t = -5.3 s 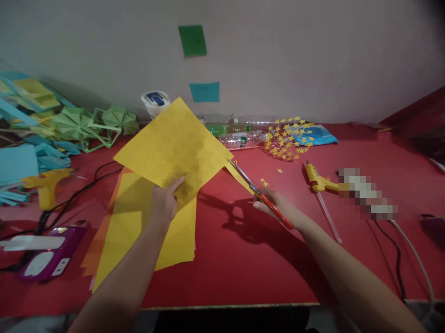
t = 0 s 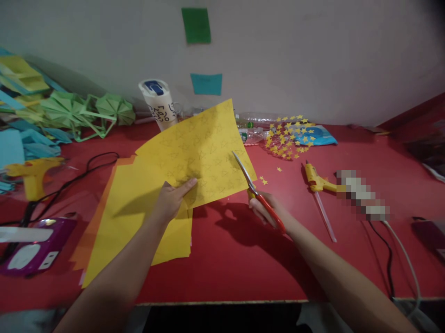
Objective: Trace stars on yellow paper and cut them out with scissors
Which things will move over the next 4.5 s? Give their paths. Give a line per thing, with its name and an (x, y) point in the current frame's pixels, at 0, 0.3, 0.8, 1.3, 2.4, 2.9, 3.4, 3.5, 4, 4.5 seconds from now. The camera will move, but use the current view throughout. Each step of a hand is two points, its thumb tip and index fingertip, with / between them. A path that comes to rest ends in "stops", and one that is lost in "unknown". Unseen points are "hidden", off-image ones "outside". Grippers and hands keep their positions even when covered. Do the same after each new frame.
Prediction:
yellow paper sheet with traced stars: (199, 155) (199, 156) (201, 157) (206, 162) (216, 167) (215, 167) (214, 165) (213, 165) (221, 175) (223, 175)
left hand: (197, 179)/(194, 184) (199, 181)/(193, 191) (200, 181)/(196, 184) (203, 183)/(200, 186) (210, 189)/(205, 194) (211, 189)/(206, 195) (208, 188)/(204, 191) (209, 189)/(204, 190) (214, 194)/(210, 197) (217, 196)/(213, 200)

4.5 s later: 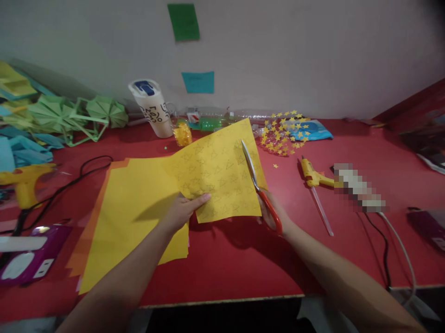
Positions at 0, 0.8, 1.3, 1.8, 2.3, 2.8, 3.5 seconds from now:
yellow paper sheet with traced stars: (218, 174) (219, 176) (221, 178) (223, 178) (227, 184) (223, 183) (166, 148)
left hand: (213, 195)/(210, 200) (213, 197)/(211, 198) (214, 198)/(213, 196) (216, 199)/(213, 202) (219, 203)/(219, 200) (215, 200)/(215, 201) (182, 172)/(178, 171)
right hand: (247, 192)/(254, 205) (246, 193)/(253, 204) (250, 189)/(255, 203) (250, 190)/(255, 205) (247, 190)/(253, 206) (250, 184)/(256, 203) (242, 201)/(253, 204)

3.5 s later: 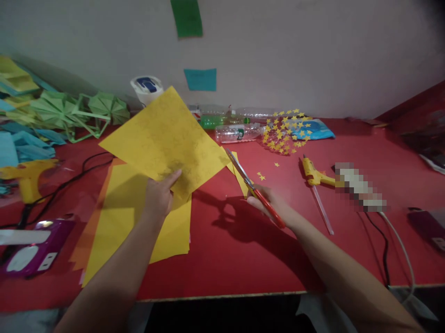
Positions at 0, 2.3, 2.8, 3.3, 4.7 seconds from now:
yellow paper sheet with traced stars: (168, 144) hidden hidden hidden (189, 156)

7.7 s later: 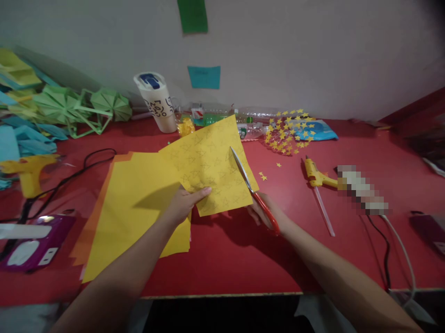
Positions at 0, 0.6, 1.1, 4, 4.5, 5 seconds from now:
yellow paper sheet with traced stars: (211, 167) (211, 167) (208, 167) (223, 186) (224, 186) (225, 191)
left hand: (213, 189)/(211, 189) (215, 188)/(214, 190) (207, 189)/(208, 179) (212, 186)/(211, 186) (212, 186)/(211, 187) (213, 189)/(212, 190)
right hand: (242, 199)/(252, 209) (242, 201)/(249, 209) (240, 201)/(255, 210) (244, 195)/(261, 210) (242, 196)/(257, 208) (244, 195)/(255, 210)

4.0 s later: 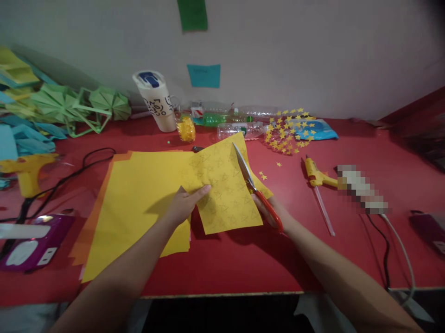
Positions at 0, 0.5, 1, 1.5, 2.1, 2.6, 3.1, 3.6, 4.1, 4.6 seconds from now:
yellow paper sheet with traced stars: (222, 185) (224, 185) (225, 191) (223, 190) (226, 189) (237, 170) (231, 175) (186, 141) (186, 142) (192, 145)
red-handled scissors: (254, 189) (254, 189) (254, 188) (255, 187) (263, 180) (283, 174) (294, 171) (258, 182) (253, 189) (254, 189)
left hand: (212, 185)/(210, 186) (212, 186)/(211, 186) (213, 189)/(212, 190) (213, 188)/(207, 187) (212, 194)/(217, 186) (213, 185)/(209, 182) (217, 196)/(219, 185) (187, 166)/(181, 168) (189, 166)/(180, 171) (192, 169)/(185, 171)
right hand: (244, 194)/(261, 210) (242, 196)/(257, 208) (244, 194)/(255, 209) (243, 191)/(257, 208) (245, 194)/(256, 199) (257, 183)/(264, 198) (264, 180)/(276, 185) (246, 194)/(253, 196) (243, 200)/(258, 205) (244, 198)/(257, 205)

